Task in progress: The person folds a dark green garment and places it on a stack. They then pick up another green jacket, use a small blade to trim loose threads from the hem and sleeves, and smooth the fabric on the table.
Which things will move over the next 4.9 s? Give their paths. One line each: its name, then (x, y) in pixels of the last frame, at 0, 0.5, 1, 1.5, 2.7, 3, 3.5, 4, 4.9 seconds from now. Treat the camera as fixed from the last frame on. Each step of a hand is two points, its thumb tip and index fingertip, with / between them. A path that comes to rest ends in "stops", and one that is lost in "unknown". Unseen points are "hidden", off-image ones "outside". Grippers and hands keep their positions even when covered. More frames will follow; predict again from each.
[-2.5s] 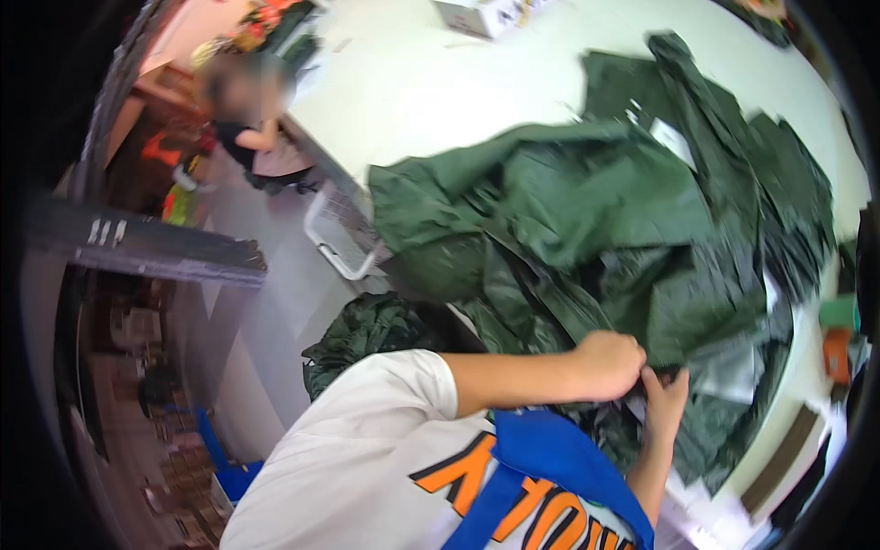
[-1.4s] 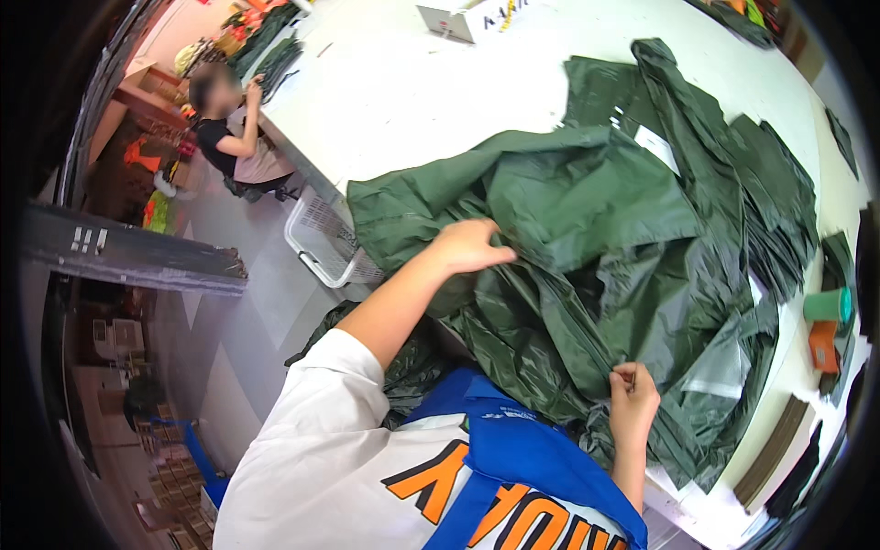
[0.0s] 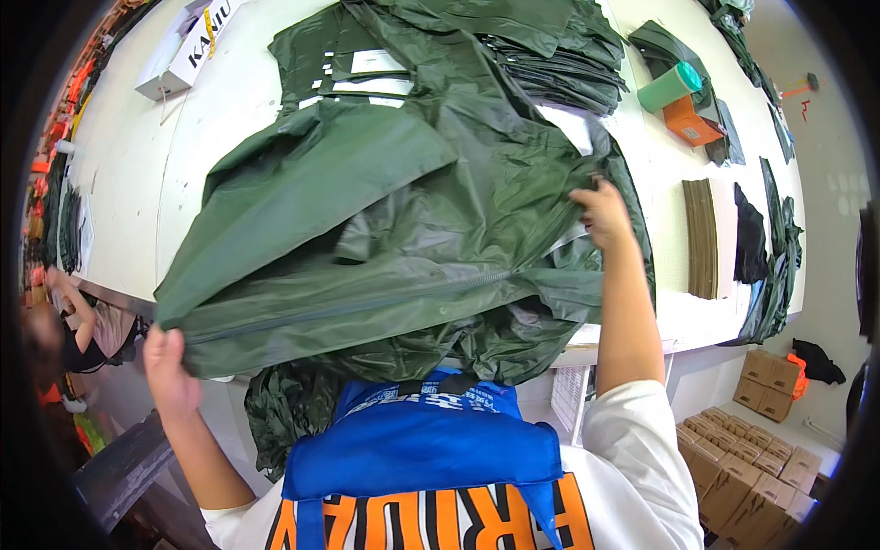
dark green rain jacket: (406, 220) (404, 233) (396, 229) (394, 234) (367, 249) (369, 240) (385, 227) (386, 222) (376, 229)
left hand: (171, 330)/(177, 302) (201, 317)/(181, 267) (424, 288)/(433, 247) (442, 299)/(447, 291) (230, 303)/(233, 307) (176, 283)/(194, 277) (178, 277)/(177, 275) (448, 250)/(450, 229) (436, 264)/(429, 246)
right hand: (572, 188)/(575, 181) (650, 200)/(666, 192) (503, 288)/(491, 277) (460, 273)/(476, 252) (491, 271)/(500, 269) (511, 263)/(521, 269) (579, 255)/(586, 266) (552, 256)/(553, 241) (580, 214)/(574, 215)

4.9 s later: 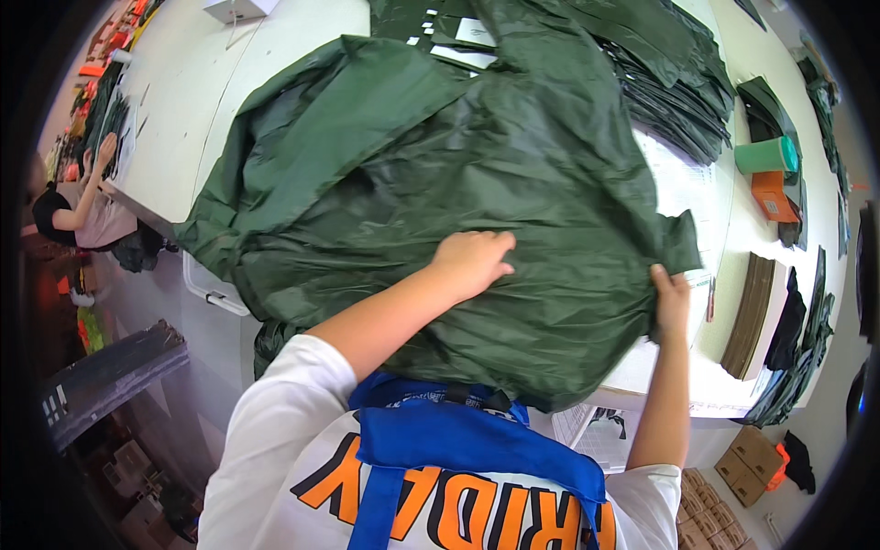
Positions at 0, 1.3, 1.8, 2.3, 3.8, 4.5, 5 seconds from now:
dark green rain jacket: (454, 213) (449, 223) (439, 230) (434, 229) (389, 218) (385, 228) (344, 231)
left hand: (507, 270)/(505, 248) (384, 261)/(375, 251) (391, 254)/(381, 243) (386, 257)/(378, 245) (297, 278)/(293, 273) (353, 250)/(346, 233) (302, 266)/(295, 259)
right hand: (660, 263)/(653, 261) (503, 273)/(515, 267) (509, 255)/(525, 252) (513, 259)/(523, 255) (479, 251)/(482, 239) (319, 335)/(310, 327) (334, 308)/(312, 297)

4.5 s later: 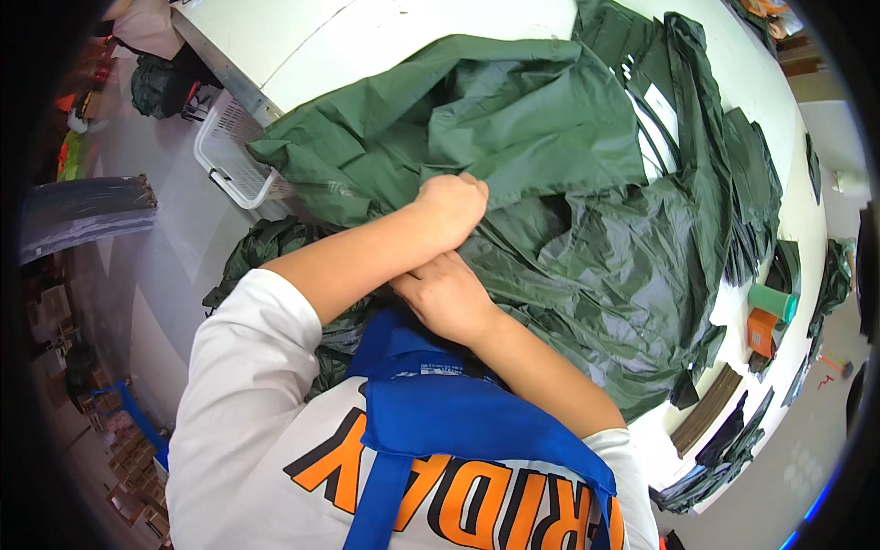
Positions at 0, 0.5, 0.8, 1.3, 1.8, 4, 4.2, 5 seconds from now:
dark green rain jacket: (523, 220) (526, 217) (531, 217) (527, 219) (533, 235) (631, 138) hidden (590, 152)
left hand: (466, 219)/(464, 198) (459, 220)/(455, 210) (478, 254)/(473, 242) (477, 288)/(469, 266) (364, 242)/(362, 227) unknown
right hand: (407, 291)/(398, 278) (476, 280)/(470, 261) (488, 267)/(503, 264) (491, 280)/(504, 278) (636, 399)/(638, 404) unknown

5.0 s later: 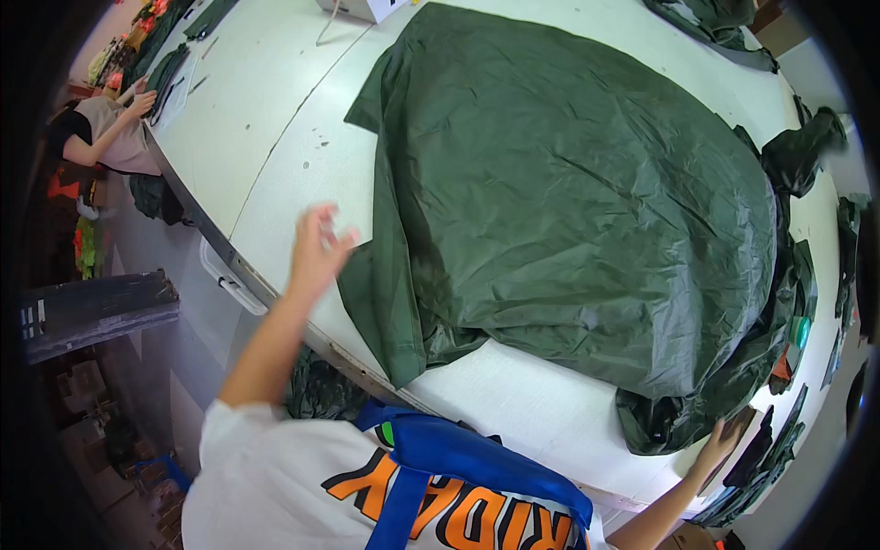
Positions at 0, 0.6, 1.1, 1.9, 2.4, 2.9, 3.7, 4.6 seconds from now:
dark green rain jacket: (564, 213) (564, 231) (564, 263) (590, 267) (585, 241) (594, 269) (604, 309) (578, 326)
left hand: (355, 236)/(334, 209) (337, 301)/(339, 289) (173, 175)/(182, 177) (350, 243)/(343, 206) (501, 145)/(511, 111) (507, 285)/(529, 244) (459, 336)/(478, 308) (557, 464)/(590, 458)
right hand: (722, 420)/(739, 420) (720, 438)/(715, 420) (717, 493)/(710, 500) (763, 344)/(768, 347) (755, 242)/(767, 230) (725, 389)/(749, 391) (735, 388)/(734, 392) (597, 514)/(596, 509)

